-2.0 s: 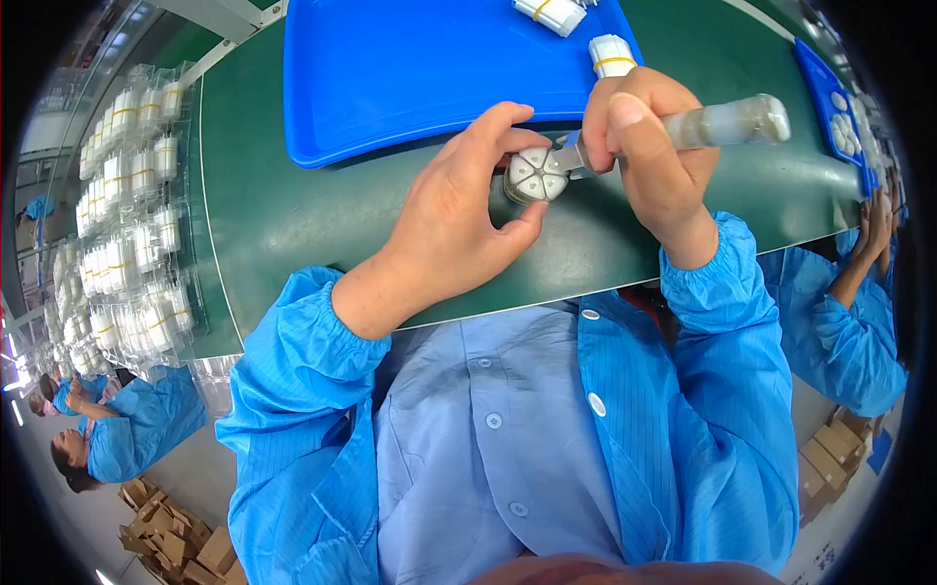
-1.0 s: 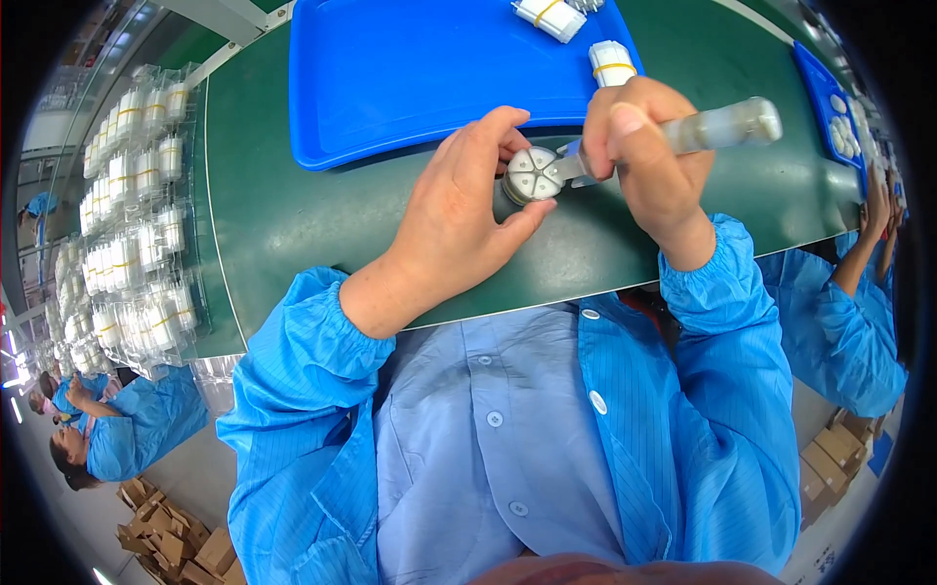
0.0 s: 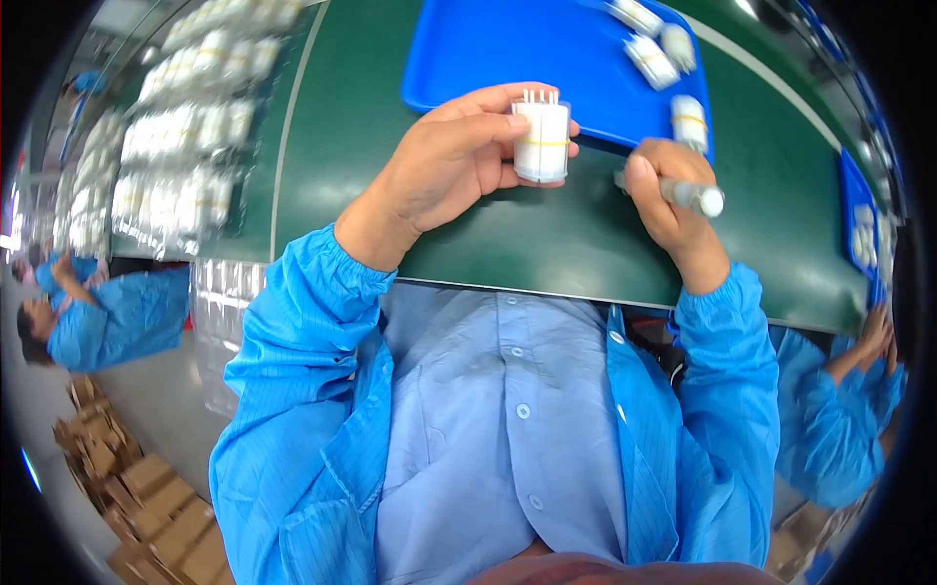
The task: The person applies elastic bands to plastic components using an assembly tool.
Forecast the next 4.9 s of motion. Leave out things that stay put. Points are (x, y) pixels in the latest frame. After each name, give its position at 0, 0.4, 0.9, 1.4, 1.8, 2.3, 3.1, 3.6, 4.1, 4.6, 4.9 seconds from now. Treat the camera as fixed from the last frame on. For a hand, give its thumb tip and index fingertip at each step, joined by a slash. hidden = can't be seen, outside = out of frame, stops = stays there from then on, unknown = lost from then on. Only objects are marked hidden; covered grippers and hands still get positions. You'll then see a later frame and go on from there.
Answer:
metal assembly tool with taped handle: (671, 190) (683, 189) (688, 187) (632, 207) (606, 211) (627, 202) (729, 179) (744, 183) (722, 171) (727, 178) (746, 176)
white plastic bundle with yellow band: (540, 140) (172, 155) hidden hidden hidden hidden hidden hidden hidden hidden hidden
white plastic bundle with yellow band: (651, 61) (651, 61) (651, 61) (651, 61) (656, 73) (666, 80) (612, 183) stops
left hand: (525, 110)/(555, 89) (179, 169)/(149, 156) (138, 193)/(133, 189) (625, 50)/(663, 37) (631, 85)/(645, 53) (660, 95)/(676, 75) (605, 208)/(627, 157) (604, 198)/(630, 129) (603, 196)/(631, 127) (608, 202)/(638, 133) (605, 200)/(626, 126)
right hand: (628, 159)/(647, 182) (656, 161)/(660, 190) (652, 163)/(649, 185) (602, 174)/(628, 193) (587, 188)/(619, 192) (601, 175)/(629, 191) (693, 137)/(692, 177) (706, 139)/(701, 177) (674, 138)/(676, 173) (678, 135)/(681, 174) (710, 134)/(703, 175)

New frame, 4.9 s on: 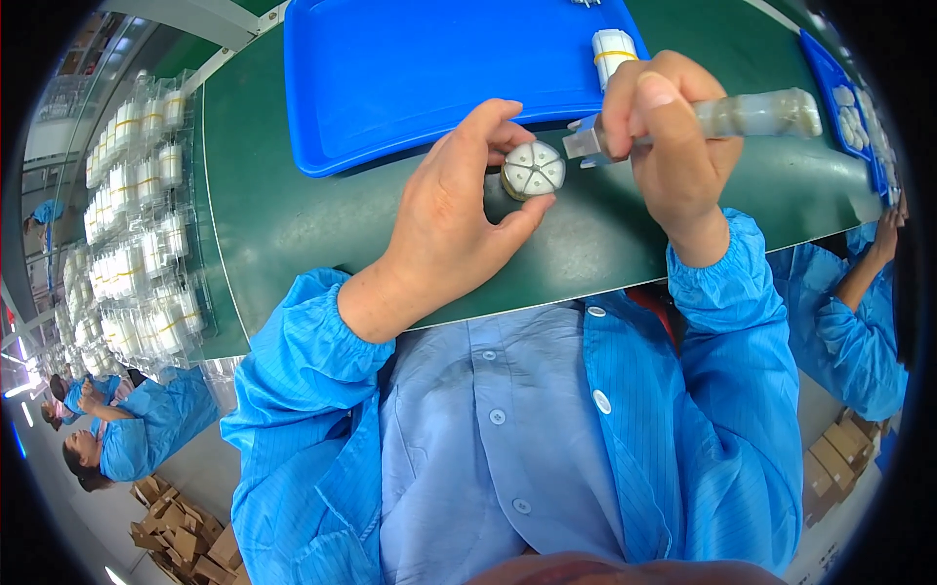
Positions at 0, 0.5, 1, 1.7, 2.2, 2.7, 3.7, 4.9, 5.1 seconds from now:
metal assembly tool with taped handle: (694, 123) (663, 130) (676, 129) (669, 126) (675, 130) (605, 163) (563, 184) (682, 162) (680, 162)
white plastic bundle with yellow band: (533, 170) (536, 170) (541, 173) (542, 173) (499, 144) (179, 277) hidden hidden hidden
white plastic bundle with yellow band: outside outside outside outside outside outside outside (533, 169) (536, 166)
left hand: (533, 193)/(520, 104) (521, 190)/(519, 100) (538, 202)/(539, 112) (540, 206)/(541, 109) (471, 121)/(504, 94) (183, 287)/(154, 236) outside (547, 203)/(533, 137) (547, 195)/(531, 134)
right hand: (625, 81)/(633, 137) (588, 102)/(610, 147) (604, 98)/(617, 144) (594, 104)/(610, 143) (618, 88)/(620, 129) (553, 153)/(579, 174) (513, 167)/(553, 179) (611, 118)/(627, 159) (594, 122)/(620, 161)

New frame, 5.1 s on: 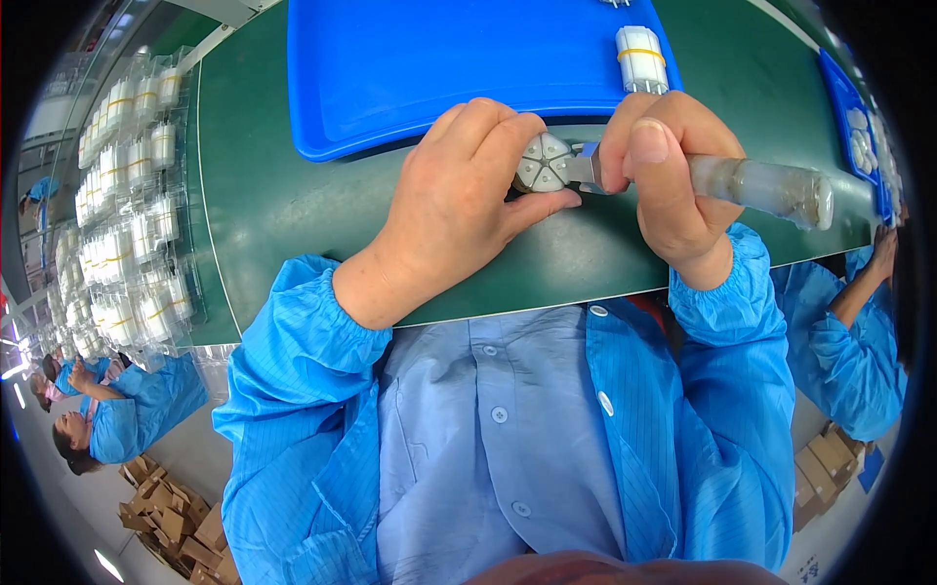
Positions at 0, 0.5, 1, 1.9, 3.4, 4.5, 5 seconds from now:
metal assembly tool with taped handle: (700, 175) (676, 176) (697, 159) (689, 147) (687, 145) (661, 154) (620, 171)
white plastic bundle with yellow band: (543, 162) (542, 165) (549, 164) (552, 165) (550, 171) (494, 160) (304, 211)
left hand: (553, 193)/(541, 129) (551, 192)/(540, 125) (550, 188)/(561, 127) (547, 191)/(558, 115) (539, 186)/(549, 94) (476, 153)/(493, 80) (249, 206)/(314, 121)
right hand: (615, 124)/(636, 167) (569, 124)/(601, 167) (610, 103)/(636, 155) (603, 102)/(627, 149) (614, 107)/(630, 155) (584, 116)/(614, 149) (555, 140)/(589, 165)

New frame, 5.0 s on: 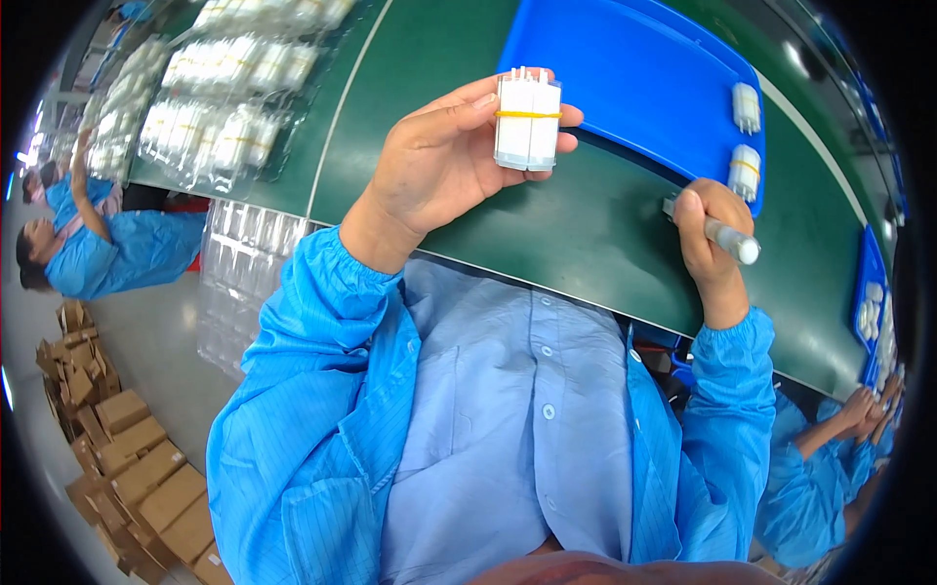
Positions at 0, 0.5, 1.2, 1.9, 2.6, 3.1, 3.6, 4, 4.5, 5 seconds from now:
metal assembly tool with taped handle: (713, 230) (719, 229) (714, 230) (712, 232) (701, 211) (677, 226) (653, 274) (641, 285) (634, 309) (618, 271)
white plastic bundle with yellow band: (527, 121) (232, 108) hidden hidden hidden hidden hidden hidden hidden hidden
clear plastic blister tray: (246, 281) (246, 281) (246, 281) (244, 285) (241, 299) (227, 316) (40, 159) outside (262, 6) (318, 5)
left hand: (483, 86)/(545, 73) (240, 114)/(205, 91) (212, 134)/(209, 129) (303, 283)/(285, 274) (285, 285)/(281, 286) (241, 312)/(233, 320) (57, 197)/(55, 208) outside outside (700, 72)/(727, 79)
right hand: (681, 189)/(693, 217) (697, 191)/(694, 219) (686, 191)/(692, 217) (679, 199)/(686, 222) (673, 178)/(676, 207) (646, 192)/(655, 220) (615, 234)/(637, 249) (608, 237)/(638, 253) (607, 253)/(642, 270) (608, 221)/(643, 238)

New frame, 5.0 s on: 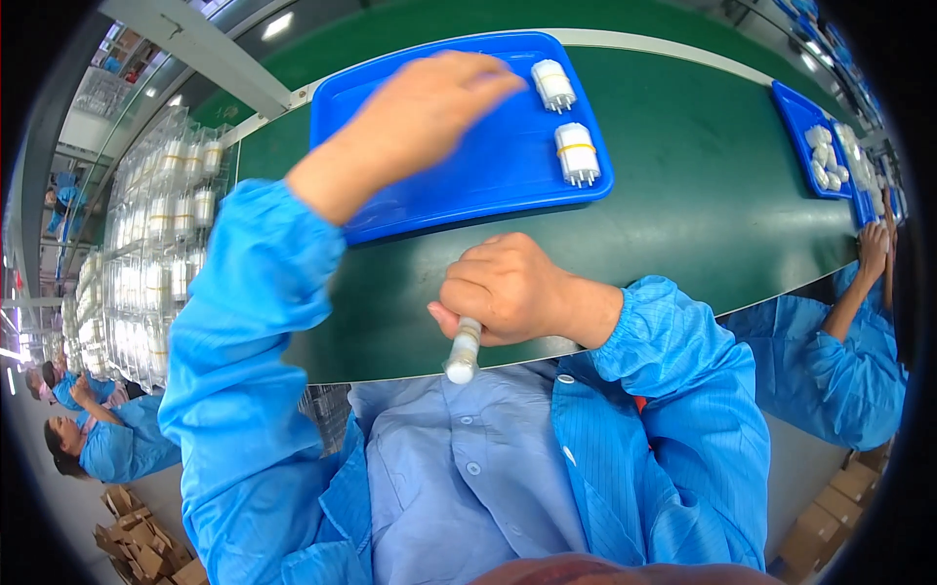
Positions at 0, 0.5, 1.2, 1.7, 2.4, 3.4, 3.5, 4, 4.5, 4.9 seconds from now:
metal assembly tool with taped handle: (467, 344) (522, 334) (548, 227) (557, 223) (564, 224) (555, 225) (566, 219) (554, 234) (562, 224) (562, 200)
white plastic bundle with yellow band: (577, 152) (481, 161) (475, 262) (474, 257) (475, 265) stops
left hand: (473, 98)/(504, 81) (482, 198)/(490, 137) (470, 290)/(476, 230) (477, 285)/(470, 218) (477, 287)/(468, 221) (471, 281)/(460, 203) (473, 286)/(458, 209) (484, 295)/(469, 226) (473, 288)/(477, 228) (468, 282)/(485, 233)
right hand: (441, 305)/(477, 304) (464, 282)/(500, 284) (495, 201)/(516, 234) (494, 206)/(516, 238) (504, 204)/(524, 238) (496, 209)/(519, 244) (506, 202)/(528, 241) (485, 219)/(512, 247) (499, 207)/(524, 242) (512, 179)/(529, 219)

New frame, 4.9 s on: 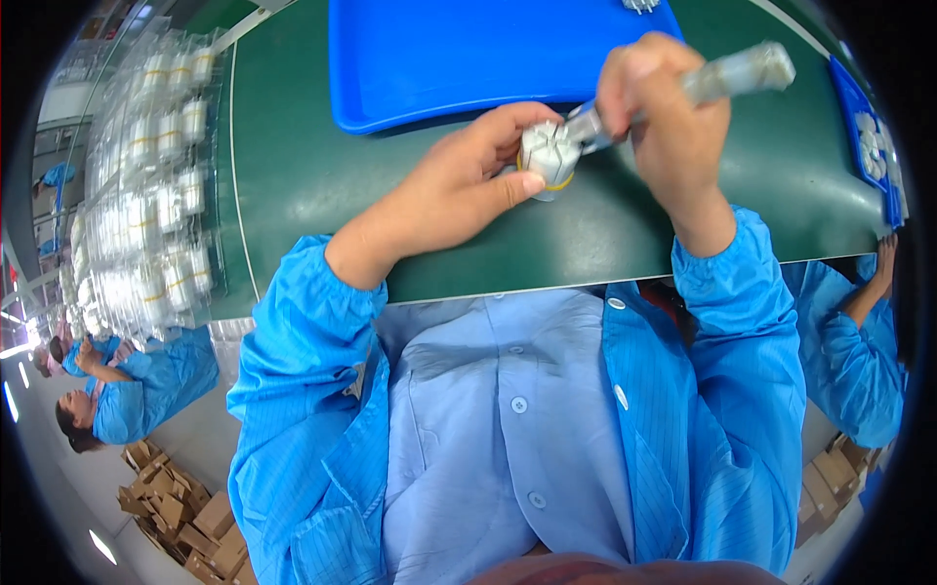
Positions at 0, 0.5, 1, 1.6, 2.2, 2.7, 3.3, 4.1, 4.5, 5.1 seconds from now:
metal assembly tool with taped handle: (679, 94) (628, 110) (625, 144) (558, 231) (636, 203) (681, 116) (660, 114) (678, 121) (672, 121) (662, 121)
white plastic bundle with yellow band: (548, 156) (369, 192) (112, 323) hidden hidden hidden hidden hidden hidden hidden
white plastic bundle with yellow band: (641, 4) (641, 4) (641, 4) (641, 4) outside (517, 150) (530, 147) (539, 156) stops
left hand: (538, 176)/(559, 120) (326, 201)/(365, 117) (116, 315)/(94, 318) outside (613, 10)/outside (530, 184)/(515, 123) (533, 177)/(528, 102) (539, 188)/(532, 97) (528, 178)/(525, 91) (537, 182)/(532, 86)
right hand: (623, 55)/(633, 107) (566, 93)/(588, 134) (571, 116)/(593, 152) (507, 179)/(552, 190) (568, 167)/(591, 178) (610, 70)/(626, 117) (590, 79)/(614, 127) (610, 76)/(630, 129) (588, 87)/(616, 136) (581, 92)/(604, 135)

